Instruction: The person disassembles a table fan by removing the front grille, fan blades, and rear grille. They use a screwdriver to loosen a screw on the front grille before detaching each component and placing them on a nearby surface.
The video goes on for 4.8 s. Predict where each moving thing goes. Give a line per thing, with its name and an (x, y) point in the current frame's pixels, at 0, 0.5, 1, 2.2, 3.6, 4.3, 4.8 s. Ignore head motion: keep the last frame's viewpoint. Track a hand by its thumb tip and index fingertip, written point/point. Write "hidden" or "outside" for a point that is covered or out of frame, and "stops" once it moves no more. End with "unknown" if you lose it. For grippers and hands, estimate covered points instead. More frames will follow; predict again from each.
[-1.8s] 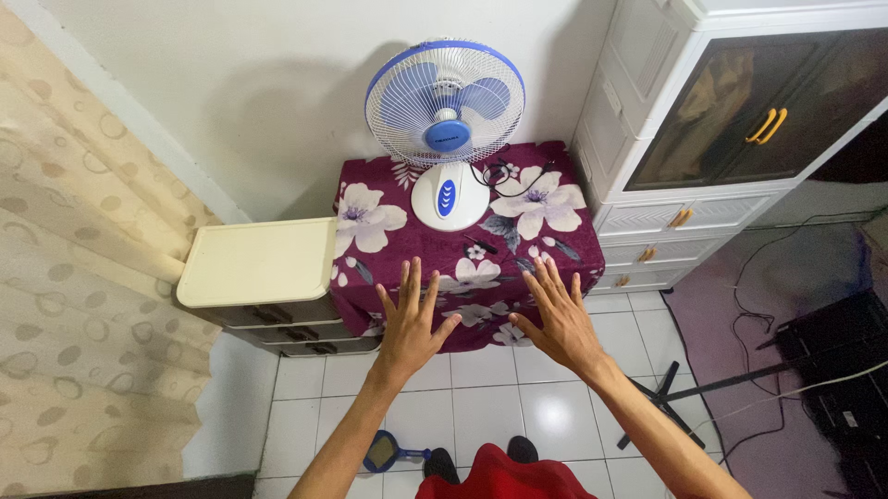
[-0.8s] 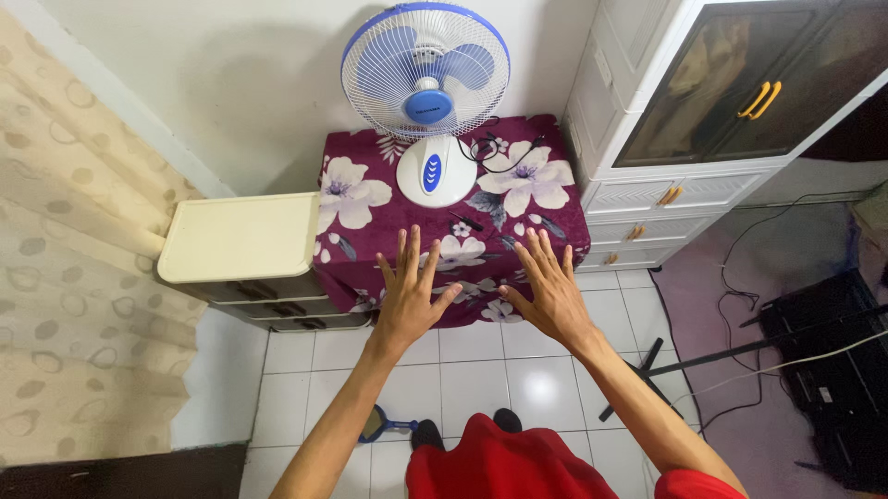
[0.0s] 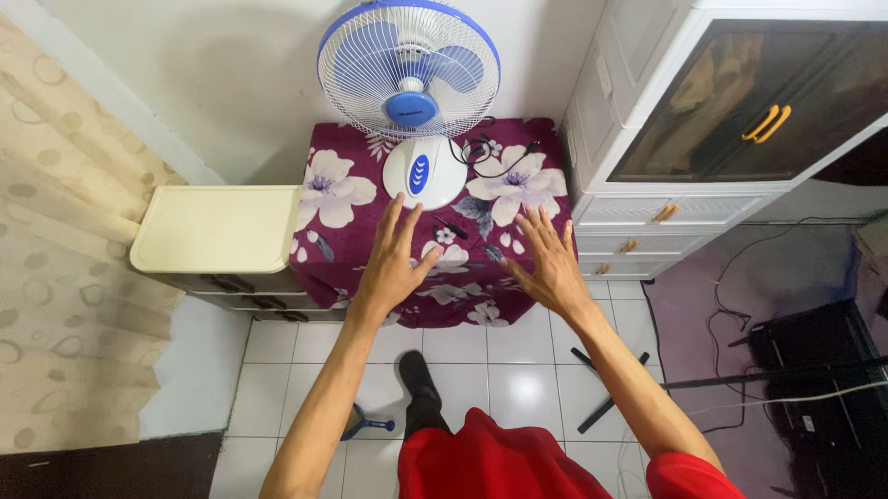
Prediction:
white and blue table fan: (412, 105) (412, 105) (414, 88) (384, 55) (386, 68) (392, 85) (392, 85)
left hand: (441, 251)/(419, 204) (408, 148)/(374, 103) (419, 124)/(363, 77) (417, 73)/(348, 23) (399, 112)/(351, 70) (396, 121)/(353, 85) (396, 123)/(353, 88)
right hand: (502, 263)/(519, 215) (469, 129)/(499, 71) (453, 108)/(484, 64) (424, 102)/(420, 77) (451, 102)/(453, 104) (424, 97)/(433, 110) (445, 96)/(421, 106)

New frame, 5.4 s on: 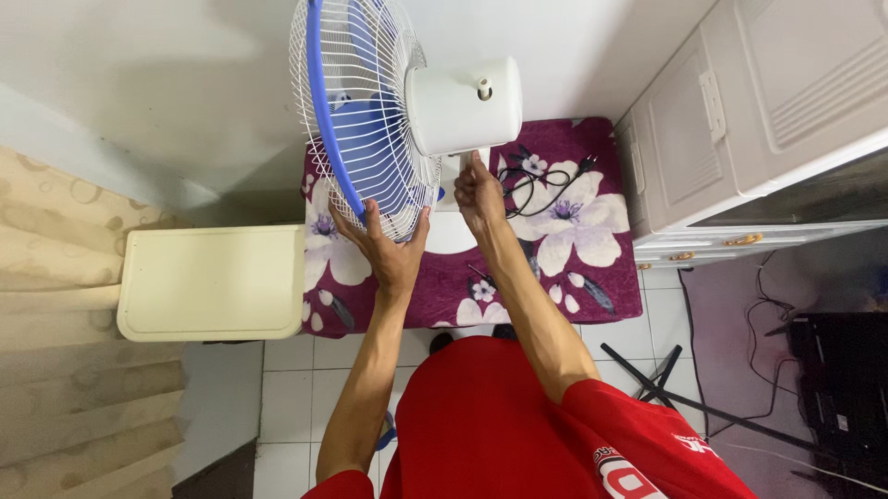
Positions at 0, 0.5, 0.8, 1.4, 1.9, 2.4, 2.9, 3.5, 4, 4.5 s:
left hand: (429, 215)/(374, 205) (429, 215)/(358, 210) (430, 215)/(346, 200) (417, 206)/(340, 186) (414, 205)/(340, 185) (416, 208)/(339, 190) (418, 208)/(327, 176) stops
right hand: (477, 152)/(476, 174) (475, 158)/(473, 175) (489, 155)/(459, 169) (464, 164)/(475, 170) (466, 152)/(467, 171) (486, 156)/(461, 178) (462, 168)/(476, 172) (471, 160)/(472, 174) (483, 161)/(465, 178) (465, 165)/(478, 174)

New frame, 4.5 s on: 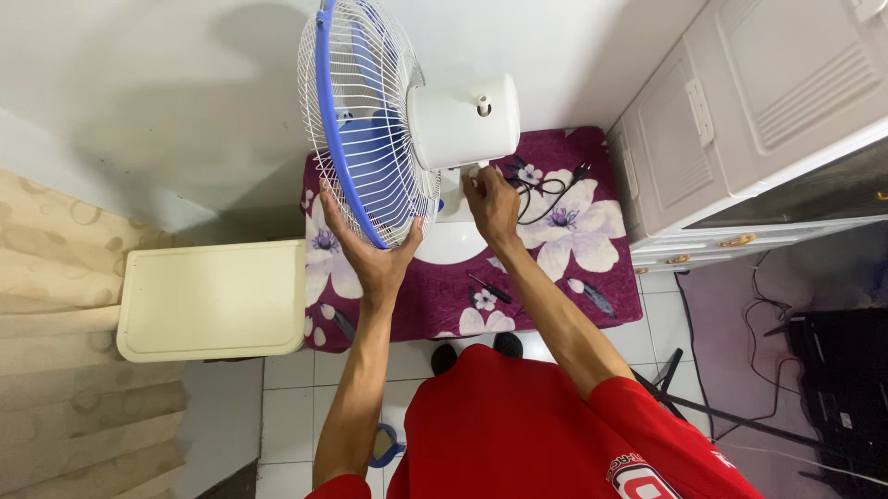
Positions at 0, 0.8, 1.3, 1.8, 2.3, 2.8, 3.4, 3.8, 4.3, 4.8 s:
white and blue table fan: (408, 132) (407, 130) (411, 128) (421, 128) (434, 129) (431, 129) (433, 128) (451, 131) (439, 132) (440, 131)
left hand: (419, 222)/(328, 199) (419, 223)/(326, 200) (422, 220)/(332, 197) (428, 219)/(346, 189) (438, 219)/(367, 183) (431, 217)/(361, 178) (432, 220)/(364, 178) (453, 219)/(406, 182) (446, 222)/(382, 181) (459, 236)/(390, 217)
right hand: (465, 177)/(478, 184) (477, 171)/(476, 183) (463, 177)/(475, 186) (485, 171)/(466, 185) (481, 170)/(450, 183) (459, 176)/(474, 166) (478, 171)/(462, 187) (462, 181)/(472, 181) (523, 140)/(563, 97) (531, 126)/(548, 93)

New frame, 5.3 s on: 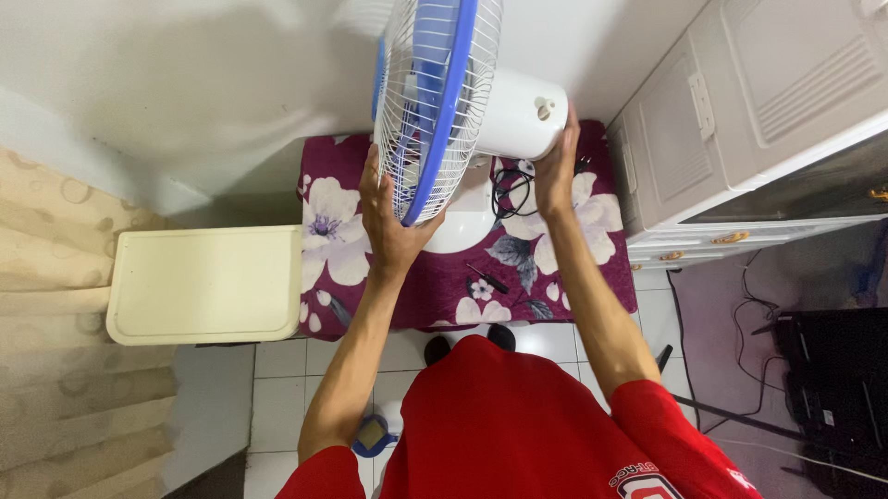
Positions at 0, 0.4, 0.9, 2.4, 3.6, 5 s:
right hand: (563, 131)/(566, 105) (486, 157)/(475, 172) (470, 158)/(485, 164) (485, 162)/(478, 171) (488, 164)/(472, 176) (493, 157)/(469, 171)

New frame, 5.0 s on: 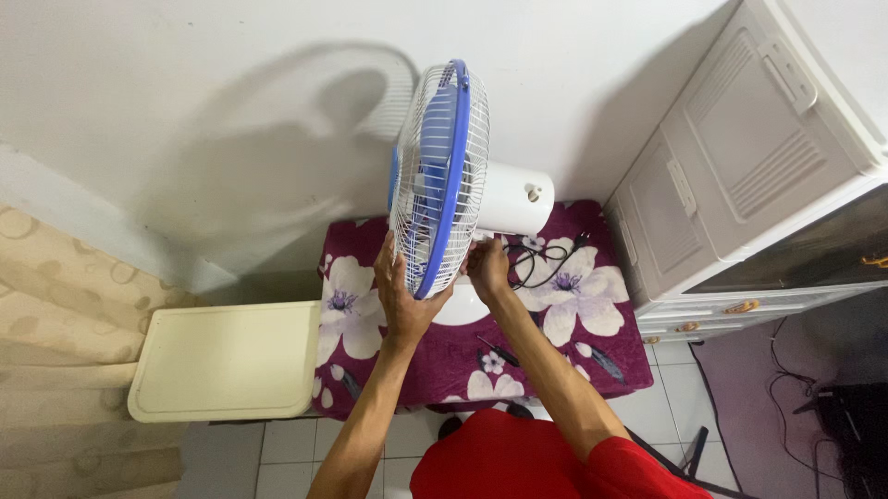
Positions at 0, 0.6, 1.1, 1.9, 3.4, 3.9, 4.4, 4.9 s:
left hand: (456, 276)/(400, 258) (454, 277)/(400, 260) (457, 276)/(402, 259) (457, 276)/(404, 260) (462, 275)/(413, 259) (403, 262)/(376, 217) (377, 150)/(375, 132) (364, 141)/(365, 123)
right hand: (492, 235)/(471, 247) (476, 238)/(479, 251) (485, 241)/(490, 243) (489, 234)/(474, 254) (474, 241)/(488, 248) (462, 298)/(509, 250) (444, 309)/(490, 243) (496, 304)/(512, 247)

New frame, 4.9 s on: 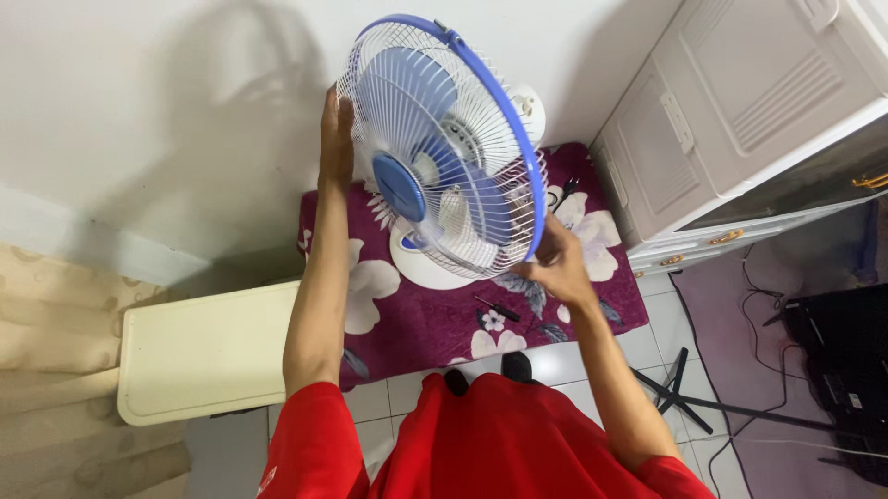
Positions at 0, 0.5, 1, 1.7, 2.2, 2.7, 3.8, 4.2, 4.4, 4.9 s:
white and blue table fan: (445, 155) (454, 171) (451, 154) (457, 158) (455, 157) (452, 160) (448, 172) stops
left hand: (343, 100)/(338, 80) (363, 130)/(349, 97) (385, 176)/(310, 122) (404, 206)/(324, 181) (397, 210)/(327, 185) (394, 213)/(322, 181) (358, 189)/(310, 151) (419, 259)/(413, 260) (477, 302)/(468, 290) (469, 304)/(470, 282)
right hand: (512, 264)/(520, 201) (499, 270)/(553, 222) (605, 139)/(582, 100) (585, 108)/(559, 88) (550, 125)/(556, 102) (556, 130)/(571, 116) (536, 190)/(568, 164) (513, 258)/(514, 245) (494, 313)/(495, 297) (491, 320)/(501, 292)

